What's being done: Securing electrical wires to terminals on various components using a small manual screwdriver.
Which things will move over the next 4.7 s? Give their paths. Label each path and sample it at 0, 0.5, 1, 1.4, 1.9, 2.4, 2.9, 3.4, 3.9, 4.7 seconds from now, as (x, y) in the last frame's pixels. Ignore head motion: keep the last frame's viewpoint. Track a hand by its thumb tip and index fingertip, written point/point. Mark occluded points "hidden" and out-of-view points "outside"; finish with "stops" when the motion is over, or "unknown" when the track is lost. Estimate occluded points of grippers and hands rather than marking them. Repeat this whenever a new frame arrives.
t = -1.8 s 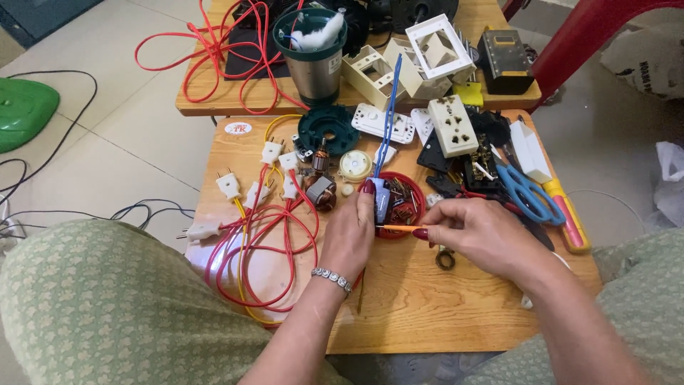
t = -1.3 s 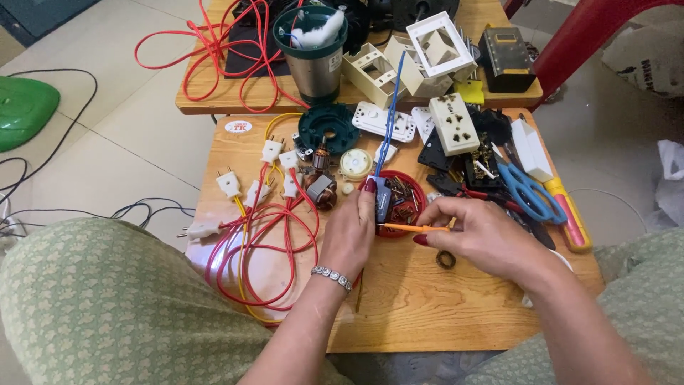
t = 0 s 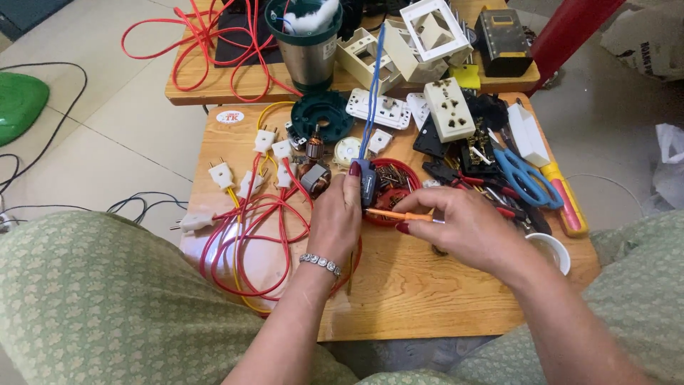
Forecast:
small orange screwdriver: (404, 216) (397, 215) (397, 218) (396, 215) (398, 220) (401, 216) (400, 219) (397, 222) (391, 220) (390, 222)
right hand: (410, 232)/(396, 217) (405, 227)/(395, 212) (417, 221)/(401, 222) (408, 225)/(392, 216) (411, 218)/(399, 224) (419, 236)/(394, 216) (415, 230)/(394, 220) (412, 223)/(393, 215) (401, 228)/(386, 219) (398, 224)/(384, 218)

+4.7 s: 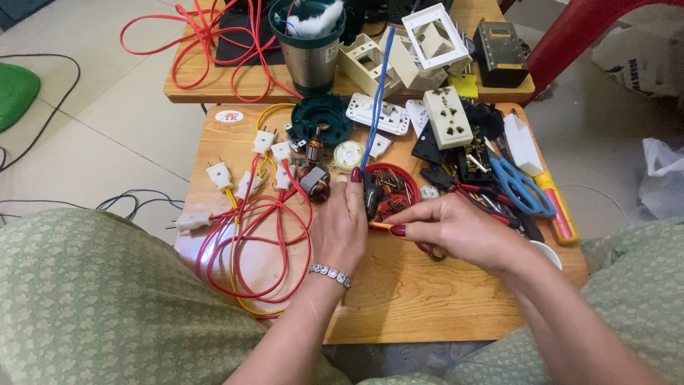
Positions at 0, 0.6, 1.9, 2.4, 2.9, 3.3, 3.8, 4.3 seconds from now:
black circuit breaker with blue and yellow wires: (368, 196) (350, 173) (339, 168) (337, 166) (335, 166) (349, 174) (349, 178) (356, 181)
small orange screwdriver: (393, 228) (393, 219) (390, 207) (398, 201) (396, 199) (400, 207) (405, 208) (403, 212)
left hand: (351, 173)/(358, 200) (332, 153)/(330, 158) (303, 148)/(352, 165) (299, 143)/(353, 160) (299, 142)/(352, 159) (319, 150)/(345, 189) (320, 157)/(356, 169) (329, 158)/(358, 187)
right hand: (402, 230)/(387, 224) (373, 243)/(372, 242) (370, 229)/(370, 237) (376, 221)/(377, 229) (376, 220)/(373, 221) (417, 223)/(408, 210) (420, 222)/(409, 208) (416, 226)/(405, 211)

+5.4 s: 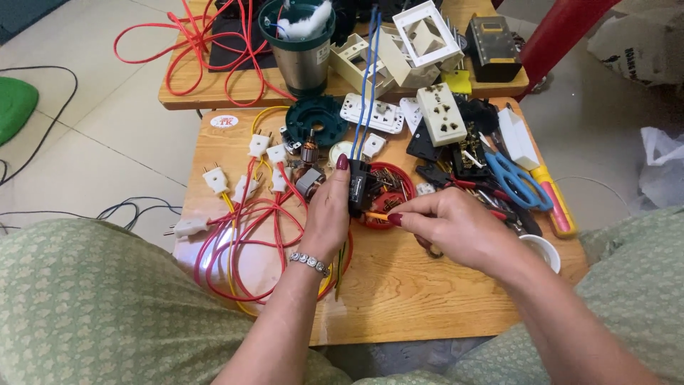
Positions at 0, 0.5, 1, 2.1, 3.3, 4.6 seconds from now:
black circuit breaker with blue and yellow wires: (359, 187) (363, 188) (364, 188) (361, 190) (356, 179) (330, 165)
left hand: (339, 162)/(360, 175) (348, 163)/(366, 193) (348, 160)/(364, 193) (344, 166)/(360, 198) (339, 155)/(358, 180) (288, 148)/(344, 169)
right hand: (403, 224)/(391, 225) (402, 226)/(391, 225) (402, 218)/(392, 230) (395, 230)/(386, 226) (400, 221)/(383, 219) (357, 226)/(363, 231)

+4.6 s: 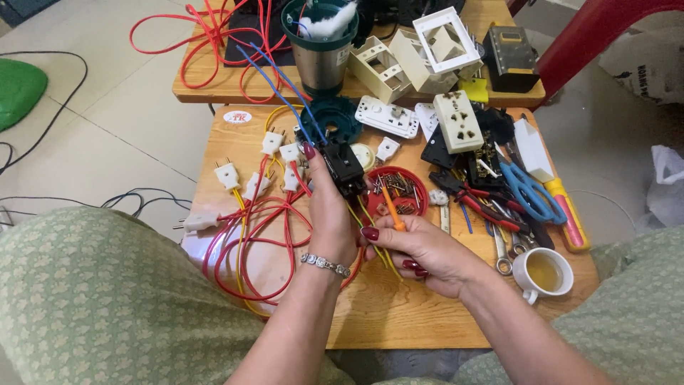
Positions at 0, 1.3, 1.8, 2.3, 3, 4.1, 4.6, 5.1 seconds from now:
left hand: (303, 148)/(357, 172) (306, 146)/(351, 169) (307, 143)/(350, 167) (307, 144)/(350, 168) (308, 146)/(349, 168) (311, 144)/(350, 166) (298, 143)/(342, 161) (288, 146)/(338, 162)

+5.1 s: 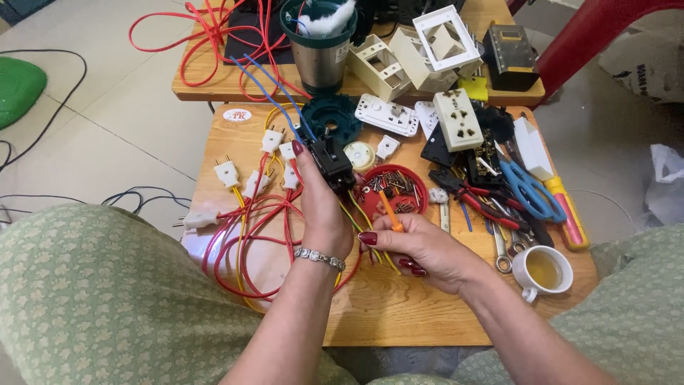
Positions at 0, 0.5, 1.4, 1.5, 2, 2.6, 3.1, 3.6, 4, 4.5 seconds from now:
black circuit breaker with blue and yellow wires: (332, 164) (330, 160) (336, 161) (341, 159) (348, 161) (359, 163) (376, 170) (378, 171) (365, 167) (363, 169)
small orange screwdriver: (390, 211) (394, 210) (400, 206) (400, 205) (394, 212) (405, 197) (409, 194) (413, 191) (408, 195) (410, 198)
left hand: (289, 143)/(339, 159) (290, 140)/(341, 159) (299, 138)/(345, 156) (306, 141)/(350, 158) (311, 139)/(358, 158) (326, 143)/(370, 164) (341, 144)/(380, 163) (353, 135)/(379, 166) (334, 131)/(356, 154) (330, 147)/(375, 165)
right hand: (367, 234)/(376, 240) (372, 227)/(371, 237) (380, 219)/(380, 229) (377, 222)/(377, 233) (374, 234)/(381, 240) (389, 201)/(389, 221) (383, 210)/(382, 211) (385, 212)/(386, 211) (382, 212)/(382, 215) (379, 216)/(379, 218)

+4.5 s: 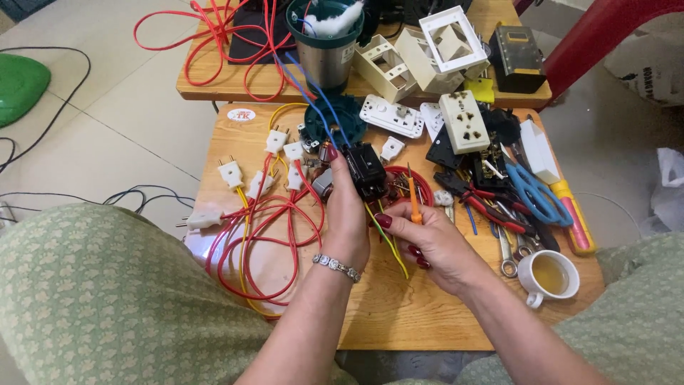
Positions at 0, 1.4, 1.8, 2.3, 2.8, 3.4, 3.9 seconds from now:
black circuit breaker with blue and yellow wires: (366, 171) (387, 179) (381, 180) (368, 180) stops
left hand: (332, 149)/(377, 167) (360, 153)/(399, 170) (353, 146)/(375, 159) (347, 151)/(362, 164) (345, 152)/(366, 161) (347, 155)/(364, 165) (350, 155)/(367, 165)
right hand: (382, 219)/(381, 220) (377, 212)/(388, 211) (382, 211)/(389, 210) (393, 209)/(389, 206) stops

